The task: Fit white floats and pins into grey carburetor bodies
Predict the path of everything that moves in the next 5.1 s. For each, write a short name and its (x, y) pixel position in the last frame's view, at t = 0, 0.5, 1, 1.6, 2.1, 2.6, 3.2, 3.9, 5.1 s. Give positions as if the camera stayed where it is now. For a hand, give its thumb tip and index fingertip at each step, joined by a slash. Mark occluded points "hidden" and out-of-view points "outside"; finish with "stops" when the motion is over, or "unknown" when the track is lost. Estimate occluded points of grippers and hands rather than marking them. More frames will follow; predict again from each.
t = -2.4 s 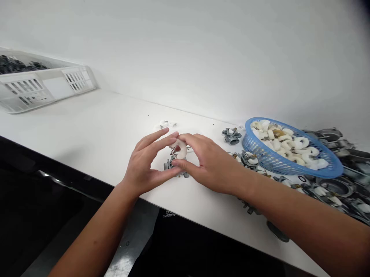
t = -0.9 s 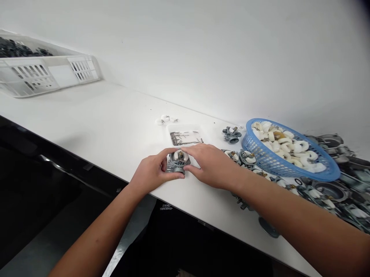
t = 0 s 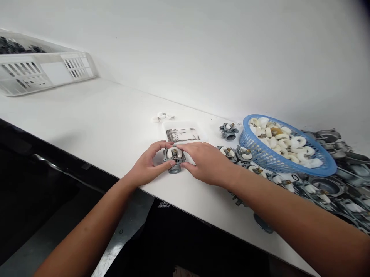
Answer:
grey carburetor body: (174, 160) (170, 161) (170, 161) (169, 161) (170, 161) (171, 160) (171, 163) (169, 168) (169, 168)
white plastic float: (174, 153) (170, 155) (169, 156) (169, 157) (170, 157) (171, 155) (171, 157) (170, 162) (170, 162)
thin metal pin: hidden hidden hidden hidden hidden (190, 127) (179, 181) (178, 171) (179, 170)
left hand: (174, 161)/(172, 148) (174, 162)/(172, 149) (174, 165)/(173, 151) (173, 165)/(174, 151) (174, 166)/(174, 152) (174, 163)/(174, 149) (174, 166)/(175, 152) (173, 173)/(178, 155) (173, 171)/(178, 154)
right hand: (182, 163)/(176, 150) (179, 165)/(175, 150) (188, 158)/(183, 140) (177, 133)/(176, 132) (180, 134)/(180, 135) (191, 119)/(195, 127) (182, 181)/(183, 187) (179, 174)/(178, 175) (179, 172)/(179, 174)

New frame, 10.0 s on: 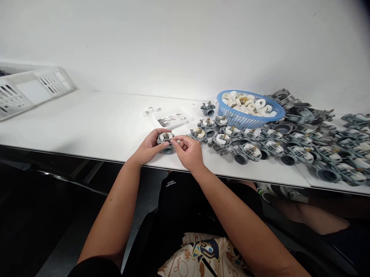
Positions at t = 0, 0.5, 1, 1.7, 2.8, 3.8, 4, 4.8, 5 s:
right hand: (172, 141)/(170, 142) (173, 141)/(171, 142) (171, 142)/(171, 137) (170, 143)/(170, 137) (169, 142)/(171, 135) (166, 144)/(170, 135) (167, 143)/(171, 134) (164, 147)/(171, 132) (166, 148)/(175, 129)

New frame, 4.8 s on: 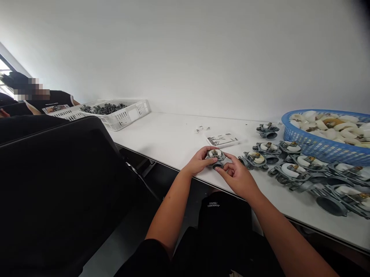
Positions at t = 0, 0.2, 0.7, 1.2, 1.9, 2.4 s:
left hand: (219, 159)/(219, 149) (221, 161)/(220, 150) (222, 161)/(221, 151) (222, 164)/(219, 151) (221, 168)/(217, 153) (222, 175)/(214, 156)
right hand: (215, 166)/(222, 153) (216, 166)/(226, 150) (217, 168)/(222, 153) (218, 168)/(224, 154) (218, 171)/(223, 155) (215, 178)/(218, 156)

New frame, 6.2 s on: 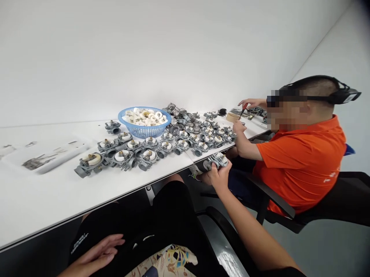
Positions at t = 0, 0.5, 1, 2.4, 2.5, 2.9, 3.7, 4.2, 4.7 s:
grey carburetor body: (216, 162) (186, 162) hidden (52, 191) (48, 192) (61, 193) (166, 190) (221, 147) (228, 136)
white plastic float: (220, 158) (187, 158) hidden (49, 185) (45, 185) (60, 187) (166, 184) (222, 143) (229, 132)
left hand: (110, 249)/(122, 236) (111, 251)/(123, 235) (112, 254)/(122, 227) (55, 202)/(45, 179) (58, 201)/(47, 180) (73, 200)/(62, 180) (152, 215)/(143, 177) (131, 243)/(140, 230) (124, 229)/(134, 226)
right hand: (213, 163)/(222, 159) (180, 168)/(190, 159) unknown

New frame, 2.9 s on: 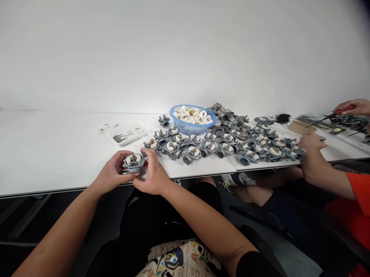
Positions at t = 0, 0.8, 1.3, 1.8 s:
grey carburetor body: (134, 164) (211, 190) (285, 163) (296, 151)
white plastic float: (134, 159) (211, 183) (288, 158) (299, 147)
left hand: (140, 172)/(134, 155) (197, 207)/(189, 170) (169, 222)/(175, 215) (163, 208)/(168, 209)
right hand: (134, 181)/(140, 149) (207, 203)/(218, 176) (273, 168)/(296, 156) (286, 152)/(312, 141)

